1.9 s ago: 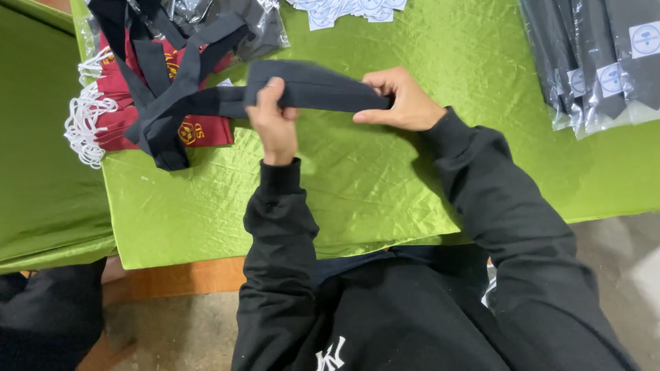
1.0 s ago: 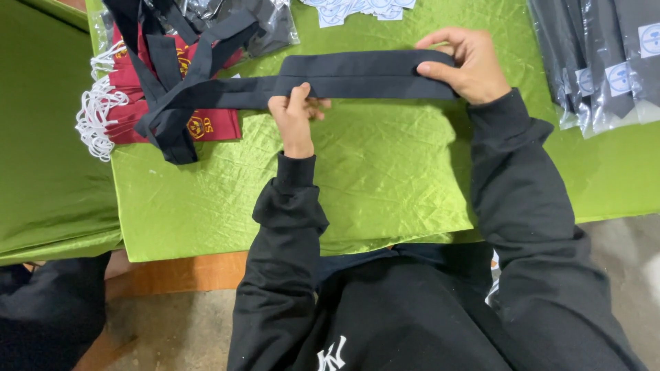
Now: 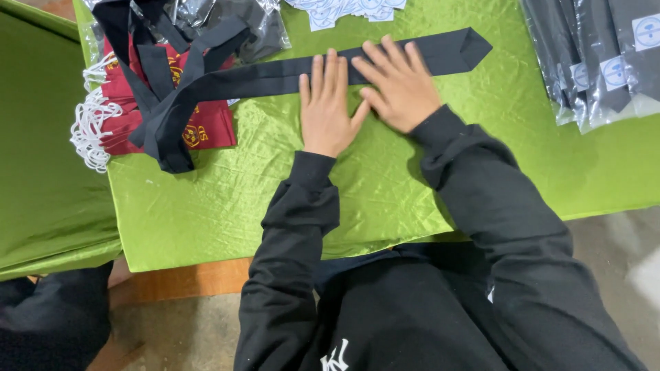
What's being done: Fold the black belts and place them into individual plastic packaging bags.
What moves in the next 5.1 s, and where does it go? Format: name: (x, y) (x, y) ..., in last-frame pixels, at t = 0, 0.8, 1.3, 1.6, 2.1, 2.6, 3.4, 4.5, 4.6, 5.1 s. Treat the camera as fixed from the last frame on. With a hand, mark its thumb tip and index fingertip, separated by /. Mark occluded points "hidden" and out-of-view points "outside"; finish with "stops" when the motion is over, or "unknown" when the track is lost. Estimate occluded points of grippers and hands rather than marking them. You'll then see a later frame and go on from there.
black necktie (belt-like strip): (258, 79) (288, 99) (267, 125) (266, 131) (303, 94) (367, 110) (369, 104) (387, 64) (378, 67) (410, 60)
left hand: (370, 98)/(342, 56) (366, 104)/(371, 88) (361, 114)/(362, 111) (366, 122)/(364, 111) (346, 122)/(345, 118) (366, 127)/(363, 115) (350, 115)/(349, 115) (372, 129)/(365, 143) (371, 127)/(365, 142) (360, 125)/(364, 117)
right hand: (361, 90)/(355, 56) (461, 47)/(443, 16) (450, 34)/(445, 21) (411, 50)/(410, 43) (370, 73)/(368, 71) (412, 33)/(390, 51) (439, 24)/(405, 48) (374, 106)/(359, 97) (356, 121)/(346, 112) (381, 59)/(367, 86)

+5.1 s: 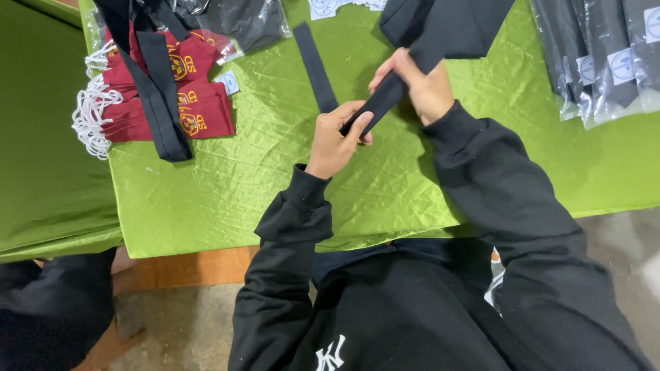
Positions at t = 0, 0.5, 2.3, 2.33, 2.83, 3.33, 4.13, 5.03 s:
black necktie (belt-like strip): (425, 49) (433, 31) (305, 102) (315, 100) (311, 115) (325, 116) (401, 98) (432, 92)
left hand: (370, 116)/(375, 108) (367, 115)/(367, 103) (221, 112)/(195, 95) (249, 114)/(227, 96) (172, 131)/(160, 118) (267, 137)/(205, 117) (170, 114)/(130, 119) (310, 124)/(328, 117)
right hand: (395, 47)/(379, 75) (411, 43)/(401, 70) (562, 5)/outside (503, 49)/outside (470, 95)/(481, 104) (504, 36)/(509, 10) (561, 78)/(575, 83) (416, 113)/(435, 117)

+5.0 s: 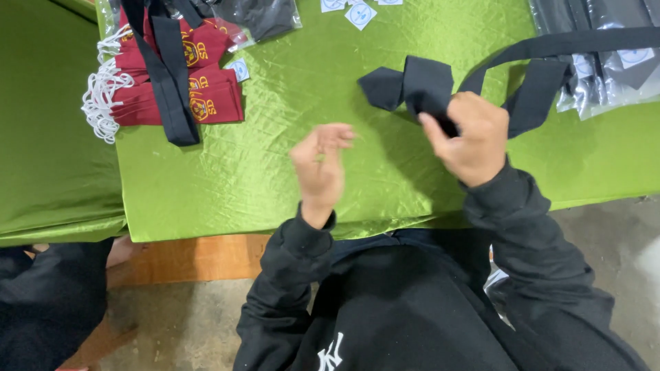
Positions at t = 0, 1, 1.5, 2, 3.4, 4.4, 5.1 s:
black necktie (belt-like strip): (438, 98) (413, 109) (367, 66) (369, 122) (323, 103) (332, 123) (328, 125)
left hand: (320, 125)/(337, 120) (352, 47)/(375, 36) (104, 35)/(132, 55) (362, 134)/(365, 116) (186, 163)/(170, 184) (188, 167)/(176, 163) (172, 208)/(185, 188)
right hand: (422, 118)/(441, 123) (358, 177)/(367, 156) (609, 33)/outside (382, 138)/(381, 125) (488, 15)/(485, 17) (479, 55)/(494, 20) (530, 33)/(507, 23)

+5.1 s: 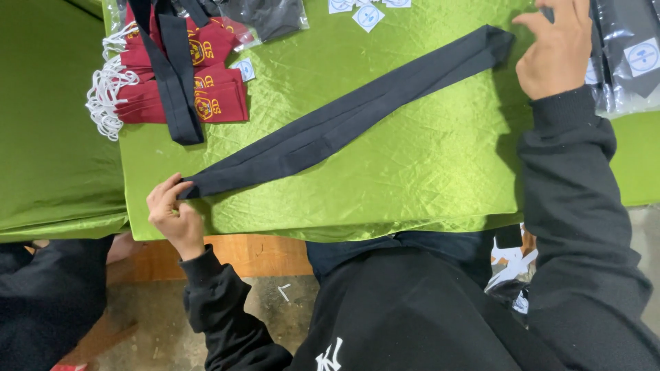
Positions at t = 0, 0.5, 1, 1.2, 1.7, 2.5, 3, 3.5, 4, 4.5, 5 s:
left hand: (177, 204)/(191, 185) (181, 182)/(175, 176) (227, 184)/(211, 171) (193, 188)/(192, 185) (183, 189)/(172, 185) (166, 206)/(163, 188) (209, 196)/(189, 189) (199, 202)/(169, 189) (187, 195)/(159, 192) (395, 123)/(386, 96) (396, 103)/(401, 69)
right hand: (543, 34)/(521, 23) (493, 27)/(503, 42) (517, 10)/(523, 42) (518, 9)/(526, 41) (456, 83)/(489, 87) (492, 37)/outside (512, 29)/(518, 24) (500, 26)/outside (479, 76)/(506, 13) (414, 110)/(421, 54) (385, 120)/(386, 71)

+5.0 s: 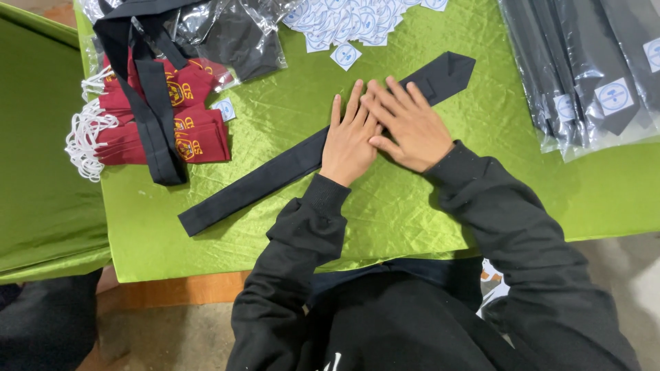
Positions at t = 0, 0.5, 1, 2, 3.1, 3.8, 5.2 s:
black necktie (belt-like strip): (322, 150) (322, 150) (322, 150) (314, 153) (391, 112) (390, 116) (370, 129)
left hand: (380, 124)/(383, 91) (395, 135)/(380, 90) (401, 128)/(376, 83) (176, 227)/(165, 226) (343, 156)/(338, 131) (360, 167)/(356, 133) (306, 163)/(321, 155)
right hand: (368, 142)/(368, 94) (367, 137)/(362, 96) (387, 107)/(378, 77) (382, 116)/(373, 84) (428, 75)/(426, 79) (390, 115)/(391, 80) (388, 120)/(372, 120)

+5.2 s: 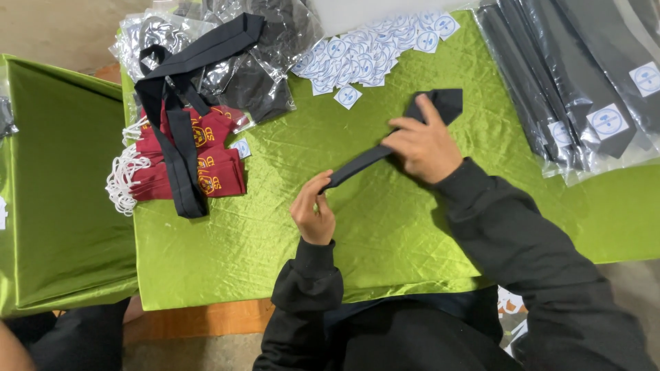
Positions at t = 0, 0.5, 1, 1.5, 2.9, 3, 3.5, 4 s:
black necktie (belt-like strip): (379, 153) (404, 133) (413, 162) (425, 154) (415, 149) stops
left hand: (320, 185)/(334, 178) (340, 189)/(331, 165) (410, 140)/(413, 122) (449, 238)/(453, 231) (390, 98)/(385, 86) (390, 101)/(387, 90) (395, 102)/(394, 95) (339, 86)/(340, 86)
right hand: (397, 144)/(381, 144) (450, 88)/(460, 64) (409, 113)/(426, 67) (404, 101)/(422, 61) (408, 83)/(411, 78) (407, 85)/(412, 74) (408, 88)/(405, 82) (438, 68)/(430, 68)

